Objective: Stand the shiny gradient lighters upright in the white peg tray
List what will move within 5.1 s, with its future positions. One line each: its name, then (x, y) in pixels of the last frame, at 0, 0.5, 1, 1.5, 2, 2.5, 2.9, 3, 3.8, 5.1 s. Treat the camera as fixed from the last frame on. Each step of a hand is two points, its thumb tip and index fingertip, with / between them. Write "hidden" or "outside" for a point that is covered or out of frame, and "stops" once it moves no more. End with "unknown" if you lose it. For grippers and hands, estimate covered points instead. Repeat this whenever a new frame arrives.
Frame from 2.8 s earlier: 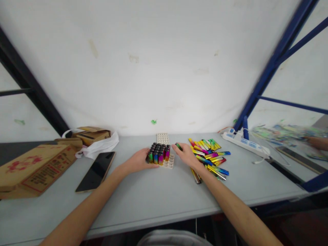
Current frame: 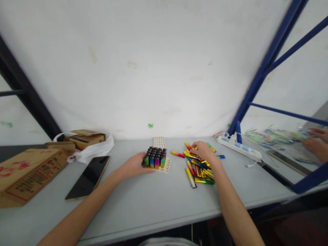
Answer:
magenta-gold gradient lighter: (194, 146) (192, 140) (179, 143) (174, 150) (179, 150) (173, 149) (167, 160) (166, 161) (163, 164) (163, 164)
magenta-gold gradient lighter: hidden hidden hidden (188, 147) (188, 147) (188, 147) (188, 147) (188, 147) (189, 147) (174, 150)
right hand: (192, 150)/(192, 150) (188, 136)/(191, 141) (178, 141)/(180, 139) (170, 146)/(168, 149) (173, 149)/(177, 155) (168, 148)/(170, 154) (163, 162)/(167, 165) (161, 166)/(165, 167) (189, 152)/(189, 152) (173, 149)/(173, 144)

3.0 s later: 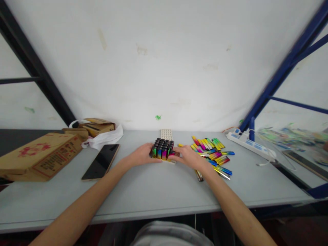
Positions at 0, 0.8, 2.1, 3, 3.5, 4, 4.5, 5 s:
magenta-gold gradient lighter: (196, 141) (196, 141) (181, 142) (186, 143) (183, 141) (178, 146) stops
red-gold gradient lighter: (184, 147) (184, 147) (184, 147) (184, 147) (184, 148) (185, 148) (185, 148) (189, 139)
right hand: (167, 157)/(171, 158) (195, 146)/(195, 146) (180, 142)/(180, 137) (179, 140)/(185, 148) (178, 138)/(179, 144) (174, 146)/(178, 151) (183, 148)/(183, 148) (185, 137)/(187, 138)

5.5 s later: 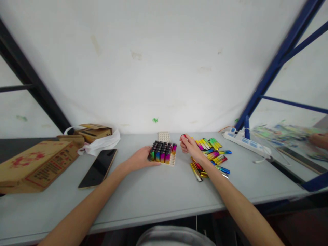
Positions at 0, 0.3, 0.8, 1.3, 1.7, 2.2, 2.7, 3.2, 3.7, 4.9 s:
red-gold gradient lighter: (184, 139) (186, 142) (185, 141) (175, 150) stops
blue-gold gradient lighter: hidden hidden hidden hidden hidden (191, 151) (191, 151) (189, 140) (186, 142) (186, 144)
right hand: (180, 136)/(182, 142) (179, 139)/(186, 147) (179, 138)/(182, 145) (174, 147)/(178, 150) (174, 151)/(177, 152) (186, 142)/(188, 145) (191, 149)/(190, 147) (188, 140)/(188, 141) (185, 135)/(183, 140) (180, 142)/(186, 148)

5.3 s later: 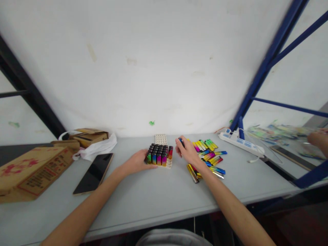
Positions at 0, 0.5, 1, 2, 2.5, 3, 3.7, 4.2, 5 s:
blue-gold gradient lighter: (182, 143) (171, 153) stops
red-gold gradient lighter: hidden hidden hidden (184, 146) (183, 140) (179, 145) (182, 147) (182, 146) (176, 150)
right hand: (175, 140)/(176, 147) (168, 152)/(171, 151) (181, 140)/(181, 141) (188, 148)/(182, 147) (182, 139)/(183, 135) (177, 139)/(176, 142) (180, 140)/(183, 150) (179, 139)/(182, 150) (172, 144)/(174, 145)

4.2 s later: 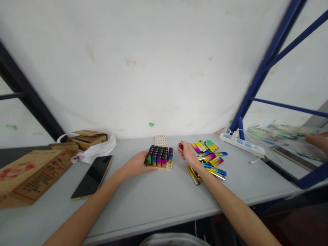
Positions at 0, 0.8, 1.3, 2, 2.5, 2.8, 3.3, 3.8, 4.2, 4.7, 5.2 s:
red-gold gradient lighter: (181, 147) (175, 151) (172, 158) (170, 159) stops
magenta-gold gradient lighter: (196, 148) (196, 148) (196, 148) (196, 148) (196, 147) (195, 147) (185, 150) (182, 140) (183, 143) (182, 144) (181, 147)
right hand: (179, 139)/(182, 151) (172, 145)/(174, 146) (169, 156)/(173, 154) (167, 159)/(173, 156) (187, 139)/(188, 141) (195, 146)/(198, 145) (184, 152)/(187, 149) (183, 141)/(181, 143) (175, 142)/(179, 146) (180, 135)/(182, 147) (180, 141)/(184, 150)

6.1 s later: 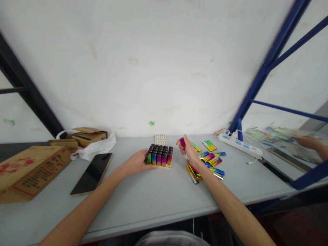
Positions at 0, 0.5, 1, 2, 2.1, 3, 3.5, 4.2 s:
white peg tray with lighters: (159, 162) (160, 162) (159, 162) (159, 162) (159, 162) (161, 149) (162, 143) (162, 143)
empty white peg tray: (161, 140) (161, 140) (161, 140) (161, 140) (161, 140) (179, 153) (169, 161) (169, 158)
magenta-gold gradient lighter: (164, 161) (164, 161) (164, 161) (164, 161) (164, 161) (165, 146) (166, 139) (166, 139)
magenta-gold gradient lighter: (183, 143) (173, 159) (169, 160) (169, 162) (169, 162) (170, 146) (170, 138) (170, 138)
green-gold gradient lighter: (197, 147) (197, 147) (197, 147) (197, 147) (197, 147) (197, 147) (197, 147) (180, 140)
right hand: (182, 134)/(178, 144) (167, 154)/(173, 155) (166, 164)/(173, 159) (175, 142)/(172, 143) (173, 145)/(168, 143) (187, 163)/(185, 165) (176, 154)/(176, 154) (178, 136)/(177, 138)

